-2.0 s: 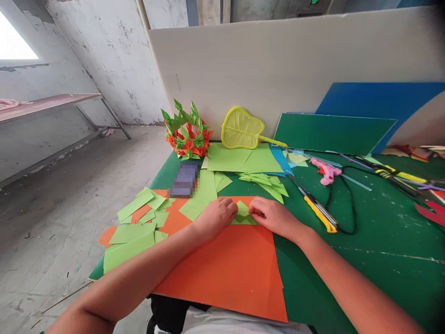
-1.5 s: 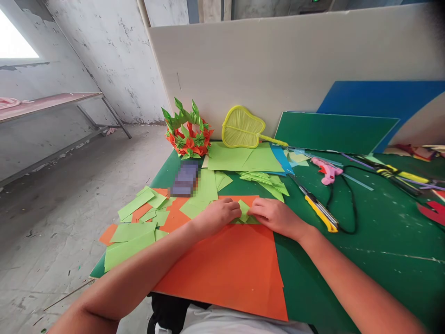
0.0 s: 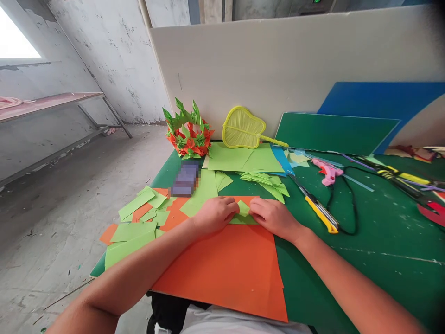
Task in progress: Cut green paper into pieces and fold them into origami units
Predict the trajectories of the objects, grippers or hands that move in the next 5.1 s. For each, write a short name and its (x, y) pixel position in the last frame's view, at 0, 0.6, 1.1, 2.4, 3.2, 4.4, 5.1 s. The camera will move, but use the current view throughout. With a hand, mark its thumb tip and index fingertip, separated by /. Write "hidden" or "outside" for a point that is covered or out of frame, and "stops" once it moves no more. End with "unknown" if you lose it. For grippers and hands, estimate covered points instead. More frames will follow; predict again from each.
folded green origami unit: (243, 212) (243, 213) (243, 213) (245, 210) (269, 197) hidden hidden
stack of green paper rectangles: (207, 189) (207, 189) (207, 189) (207, 189) (207, 189) (210, 185) (215, 193)
left hand: (231, 212)/(235, 215) (232, 216)/(238, 218) (235, 216)/(238, 223) (265, 193)/(278, 187) (279, 186)/(296, 184) (221, 200)/(216, 178) (223, 213)/(229, 186)
right hand: (252, 210)/(253, 216) (253, 212)/(251, 218) (255, 212)/(252, 221) (254, 216)/(251, 213) (274, 205)/(273, 200) (245, 207)/(245, 212) (229, 205)/(222, 178)

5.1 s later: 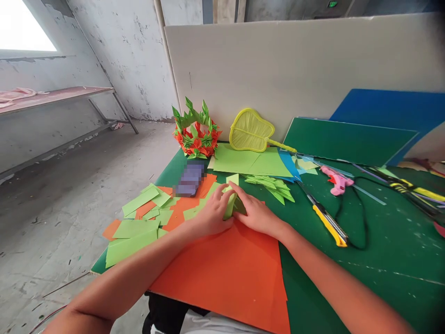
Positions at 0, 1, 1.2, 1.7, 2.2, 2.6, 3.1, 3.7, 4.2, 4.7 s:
stack of green paper rectangles: (225, 198) (226, 198) (226, 202) (228, 204) (230, 208) (229, 208) (235, 197) (234, 197) (235, 188) (238, 192)
left hand: (230, 217)/(237, 191) (232, 221)/(226, 186) (232, 223)/(225, 187) (230, 219)/(230, 188) (231, 221)/(230, 192) (230, 222)/(228, 190) (221, 200)/(226, 185) (221, 195)/(222, 183) (216, 192)/(215, 173) (215, 196)/(221, 175)
right hand: (236, 210)/(231, 181) (230, 214)/(226, 202) (234, 208)/(229, 205) (232, 213)/(225, 199) (230, 219)/(226, 193) (229, 220)/(225, 190) (239, 201)/(255, 168) (243, 197)/(244, 188) (252, 191)/(253, 185) (249, 196)/(255, 180)

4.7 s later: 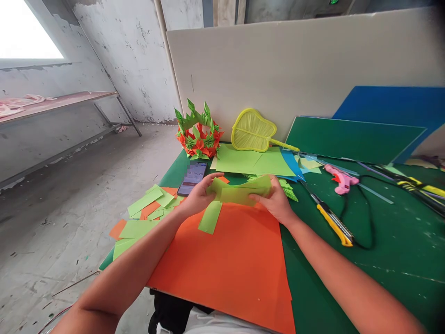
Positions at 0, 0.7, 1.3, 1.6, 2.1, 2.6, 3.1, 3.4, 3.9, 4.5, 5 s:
stack of green paper rectangles: (241, 191) (244, 194) (243, 194) (243, 194) (242, 195) (241, 194) (241, 195) (240, 196) (239, 190) (241, 198) (243, 202)
narrow green paper strip: (211, 216) (211, 216) (213, 209) (195, 201) (165, 216) hidden hidden hidden hidden hidden hidden
pile of green paper scraps: (145, 221) (145, 221) (145, 221) (145, 221) (145, 221) (159, 232) (162, 231) (171, 232) (170, 226) stops
left hand: (218, 195)/(224, 175) (216, 195)/(220, 172) (211, 217)/(217, 201) (190, 207)/(200, 196) (145, 201)/(160, 188) (174, 217)/(174, 194) (159, 215)/(158, 194) (173, 217)/(163, 195) (227, 205)/(218, 173) (226, 200)/(224, 181) (225, 204)/(227, 188)
right hand: (251, 195)/(258, 179) (257, 191)/(261, 180) (256, 192)/(259, 182) (256, 192)/(260, 182) (256, 191)/(258, 182) (254, 192)/(257, 182) (254, 192)/(257, 182) (253, 193)/(256, 183) (252, 190)/(257, 181) (256, 202)/(264, 187) (259, 200)/(259, 187)

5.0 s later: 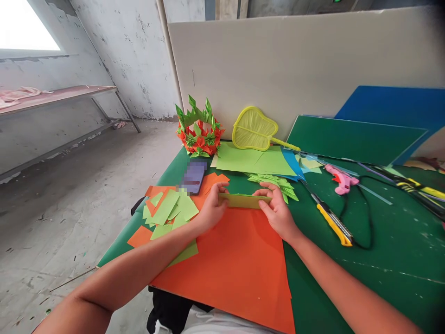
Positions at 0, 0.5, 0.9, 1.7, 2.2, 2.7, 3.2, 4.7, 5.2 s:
stack of green paper rectangles: (245, 201) (246, 200) (245, 202) (248, 207) (247, 201) (246, 212) (245, 215) (248, 227) (246, 228)
left hand: (226, 202)/(228, 186) (228, 200)/(232, 195) (227, 201)/(230, 193) (237, 214)/(243, 204) (236, 199)/(233, 205) (244, 204)/(241, 208) (247, 208)/(239, 214) (238, 211)/(242, 207) (239, 211)/(244, 210)
right hand: (261, 200)/(261, 186) (260, 202)/(255, 197) (257, 203)/(254, 196) (259, 203)/(262, 192) (257, 205)/(260, 185) (254, 203)/(245, 203) (253, 203)/(244, 206) (256, 209)/(250, 215) (256, 207)/(253, 214)

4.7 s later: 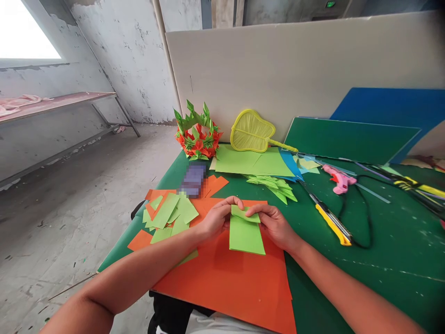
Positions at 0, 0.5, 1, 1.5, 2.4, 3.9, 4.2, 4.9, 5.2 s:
stack of green paper rectangles: (245, 228) (244, 229) (244, 233) (242, 234) (242, 237) (240, 224) (245, 225) (259, 206) (257, 203)
left hand: (236, 212)/(240, 208) (237, 212)/(241, 211) (240, 201)/(247, 205) (246, 208)/(237, 216) (247, 208)/(238, 216) (243, 205)/(232, 207) (243, 204)/(239, 211) (240, 203)/(233, 205) (239, 207)/(233, 204)
right hand: (253, 210)/(248, 216) (254, 208)/(250, 215) (253, 213)/(251, 222) (252, 216)/(248, 227) (252, 218)/(249, 232) (254, 208)/(248, 204) (253, 207)/(249, 204) (264, 197)/(265, 188) (264, 202)/(258, 196)

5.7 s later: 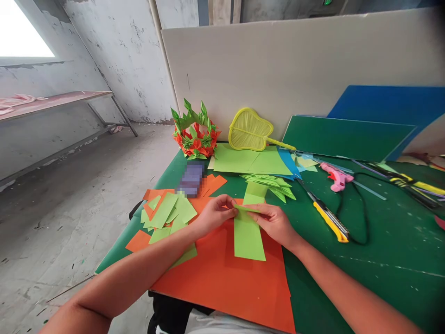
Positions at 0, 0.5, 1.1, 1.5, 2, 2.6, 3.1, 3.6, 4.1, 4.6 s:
single green paper rectangle: (248, 234) (242, 236) (240, 235) (243, 237) (243, 237) (242, 239) (238, 241) (242, 235) (237, 236) (228, 229)
left hand: (242, 211)/(235, 209) (243, 214)/(236, 210) (243, 210)/(238, 211) (245, 216)/(240, 209) (244, 216)/(241, 216) (242, 217)/(240, 219) (238, 220)/(240, 221) (228, 212)/(229, 213) (236, 215)/(231, 217) (230, 213)/(231, 212)
right hand: (249, 213)/(240, 206) (247, 215)/(240, 207) (255, 213)/(243, 214) (244, 216)/(246, 219) (244, 216)/(248, 222) (243, 218)/(248, 225) (244, 218)/(249, 227) (250, 215)/(256, 225) (264, 208)/(268, 217) (316, 209)/(320, 200)

